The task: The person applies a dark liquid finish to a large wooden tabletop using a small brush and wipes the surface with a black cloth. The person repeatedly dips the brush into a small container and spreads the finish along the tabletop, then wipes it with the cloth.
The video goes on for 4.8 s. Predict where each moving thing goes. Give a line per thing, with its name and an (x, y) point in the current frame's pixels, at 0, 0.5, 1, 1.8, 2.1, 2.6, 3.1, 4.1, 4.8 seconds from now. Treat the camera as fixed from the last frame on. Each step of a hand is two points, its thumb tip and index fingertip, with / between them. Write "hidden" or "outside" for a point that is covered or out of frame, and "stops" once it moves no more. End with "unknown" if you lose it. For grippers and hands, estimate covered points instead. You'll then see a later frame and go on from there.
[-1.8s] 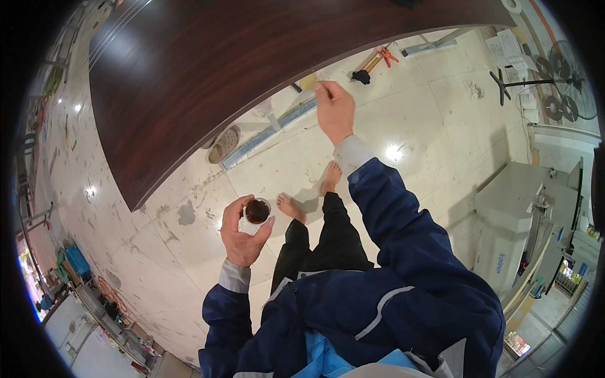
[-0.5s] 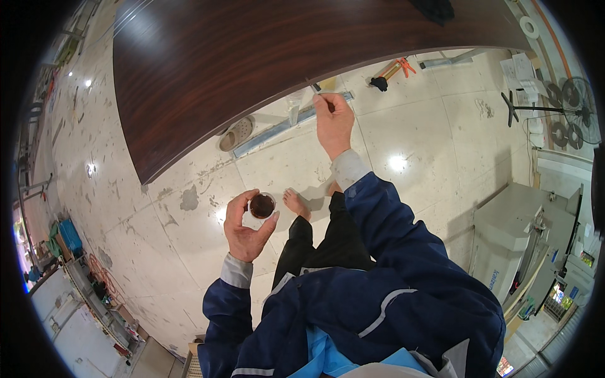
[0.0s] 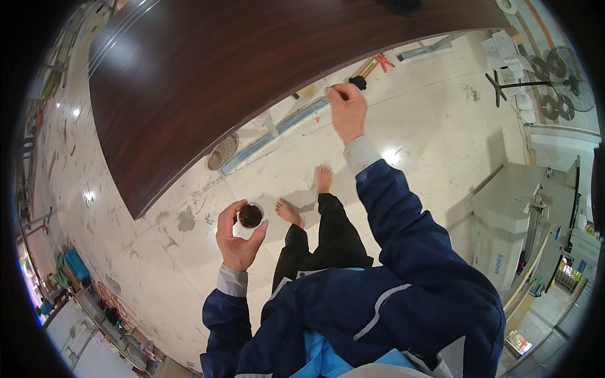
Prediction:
small white container of dark finish: (250, 217) (315, 170) (351, 141) (343, 153) (335, 173) (241, 209) (209, 234) (228, 250) (193, 261)
thin swab-like brush: (326, 87) (332, 94) (330, 100) (320, 114) (310, 127) (231, 166) (199, 195) (234, 257) (212, 229)
black cloth: (401, 5) (401, 5) (401, 5) (345, 56) (305, 81) (305, 69) (171, 75) stops
left hand: (264, 225)/(243, 203) (326, 183)/(314, 150) (362, 158)/(351, 121) (354, 168)/(343, 130) (349, 190)/(337, 147) (249, 225)/(243, 187) (216, 248)/(210, 217) (237, 260)/(221, 237) (204, 269)/(185, 249)
right hand: (328, 90)/(330, 90) (342, 94)/(338, 97) (345, 72)/(340, 76) (349, 78)/(349, 77) (333, 71)/(331, 63) (293, 76)/(297, 73) (211, 186)/(206, 182) (248, 257)/(244, 254) (222, 237)/(223, 230)

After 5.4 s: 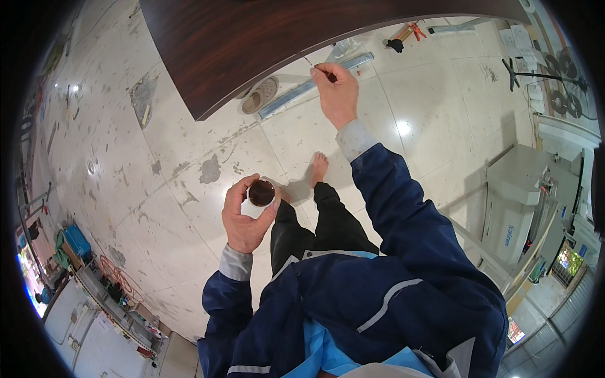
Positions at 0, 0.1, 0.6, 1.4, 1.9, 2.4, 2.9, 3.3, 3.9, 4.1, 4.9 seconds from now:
small white container of dark finish: (260, 195) (263, 192) (274, 185) (274, 190) (259, 199) (244, 206) (232, 208) (223, 212) (219, 215) (218, 216) (217, 208)
thin swab-like brush: (309, 62) (317, 58) (365, 38) (371, 38) (286, 74) (285, 78) (284, 78) (241, 105) (244, 107) (294, 76) (225, 117)
left hand: (274, 202)/(254, 176) (276, 199)/(257, 173) (290, 194)/(270, 167) (288, 198)/(268, 170) (272, 206)/(254, 180) (257, 214)/(237, 188) (244, 216)/(226, 192) (237, 220)/(217, 197) unknown
right hand: (313, 72)/(315, 71) (321, 68)/(322, 67) (366, 46)/(368, 47) (372, 45)/(375, 43) (293, 81)/(296, 77) (286, 89)/(290, 85) (283, 90)/(286, 87) (247, 112)/(250, 108) (247, 113)/(250, 110) (295, 80)/(297, 80) (230, 124)/(233, 120)

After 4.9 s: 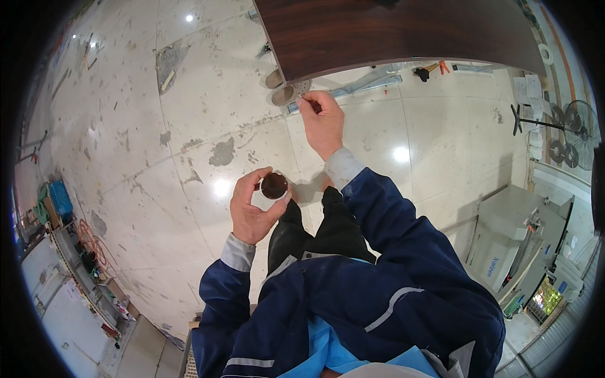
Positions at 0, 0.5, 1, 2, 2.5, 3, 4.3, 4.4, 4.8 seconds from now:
small white container of dark finish: (266, 181) (267, 176) (270, 163) (262, 171) (263, 171) (265, 172) (313, 158) (316, 158) (310, 163)
thin swab-like brush: (296, 93) (310, 94) (281, 163) (308, 84) (308, 88) (308, 85) (423, 70) (436, 68) (374, 72)
right hand: (299, 101)/(302, 98) (319, 105)/(318, 103) (290, 162)/(289, 159) (318, 91)/(319, 86) (317, 92)/(318, 90) (315, 92)/(317, 88) (424, 75)/(423, 75) (433, 75)/(434, 75) (372, 81)/(375, 79)

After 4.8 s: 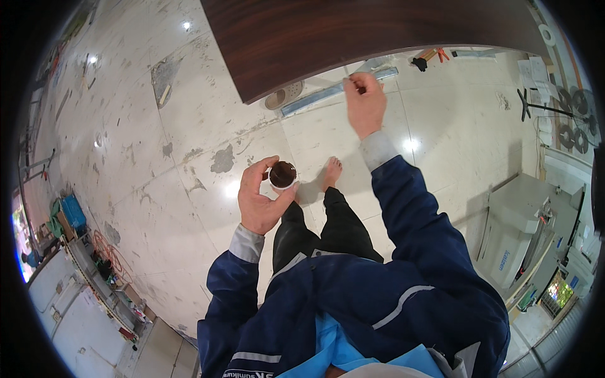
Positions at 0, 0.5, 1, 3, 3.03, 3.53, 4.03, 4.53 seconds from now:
small white container of dark finish: (282, 177) (254, 192) (249, 196) (219, 231) (219, 231) (206, 194) (189, 124) (198, 70)
thin swab-like brush: (347, 72) (265, 109) (271, 111) (248, 158) (245, 158) (185, 153) (173, 83) (199, 29)
black cloth: outside outside outside outside outside outside outside (409, 45)
left hand: (293, 187)/(275, 159) (268, 201)/(245, 177) (263, 205)/(240, 181) (232, 241)/(213, 215) (232, 240)/(214, 214) (219, 209)/(204, 174) (198, 139)/(191, 106) (201, 86)/(208, 52)
right hand: (345, 82)/(349, 79) (268, 116)/(273, 110) (280, 116)/(284, 114) (246, 150)/(250, 145) (238, 160)/(242, 155) (199, 127)/(205, 120) outside (395, 56)/(402, 59)

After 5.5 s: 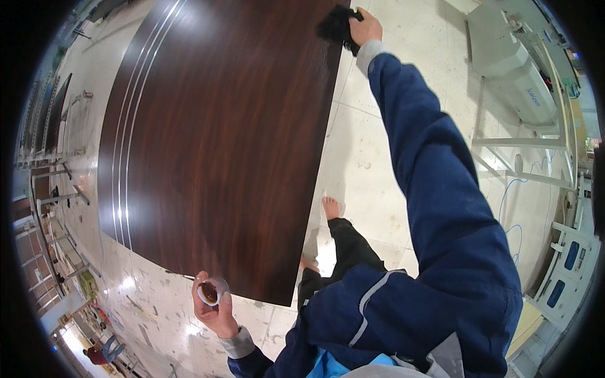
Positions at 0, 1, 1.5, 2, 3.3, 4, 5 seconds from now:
small white container of dark finish: (212, 291) (202, 298) (198, 323) (203, 329) (207, 304) (206, 296) (211, 283)
thin swab-like brush: (180, 275) (184, 277) (183, 305) (206, 316) (301, 283) (274, 277) (214, 294)
black cloth: (338, 27) (304, 311) (223, 277) (205, 237) stops
left hand: (226, 293)/(201, 275) (211, 306)/(199, 285) (204, 329)/(197, 313) (204, 334)/(210, 325) (205, 310)/(217, 301) (205, 303)/(213, 292) (209, 288)/(214, 277)
right hand: (348, 18)/(354, 13) (308, 311)/(311, 302) (219, 295)/(227, 280) (209, 324)/(203, 312) (293, 288)/(296, 285) (276, 287)/(281, 284) (216, 300)/(216, 299)

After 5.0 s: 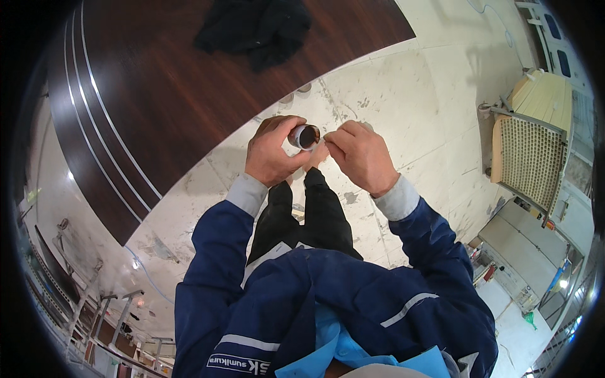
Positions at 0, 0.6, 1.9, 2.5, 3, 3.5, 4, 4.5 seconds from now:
small white container of dark finish: (303, 137) (291, 155) (273, 209) (245, 231) (234, 236) (252, 218) (281, 201) (254, 228)
thin swab-like brush: (321, 139) (366, 79) (313, 84) (308, 82) (264, 111) (332, 68) (407, 42) (272, 107)
left hand: (307, 147)/(301, 121) (303, 167)/(288, 136) (284, 218)/(268, 194) (257, 238)/(239, 216) (244, 242)/(229, 222) (264, 227)/(249, 202) (292, 211)/(278, 183) (265, 236)/(248, 213)
right hand: (331, 145)/(331, 141) (367, 94)/(366, 90) (323, 94)/(324, 87) (304, 103)/(307, 95) (267, 125)/(268, 118) (335, 81)/(337, 77) (401, 54)/(400, 51) (282, 116)/(284, 109)

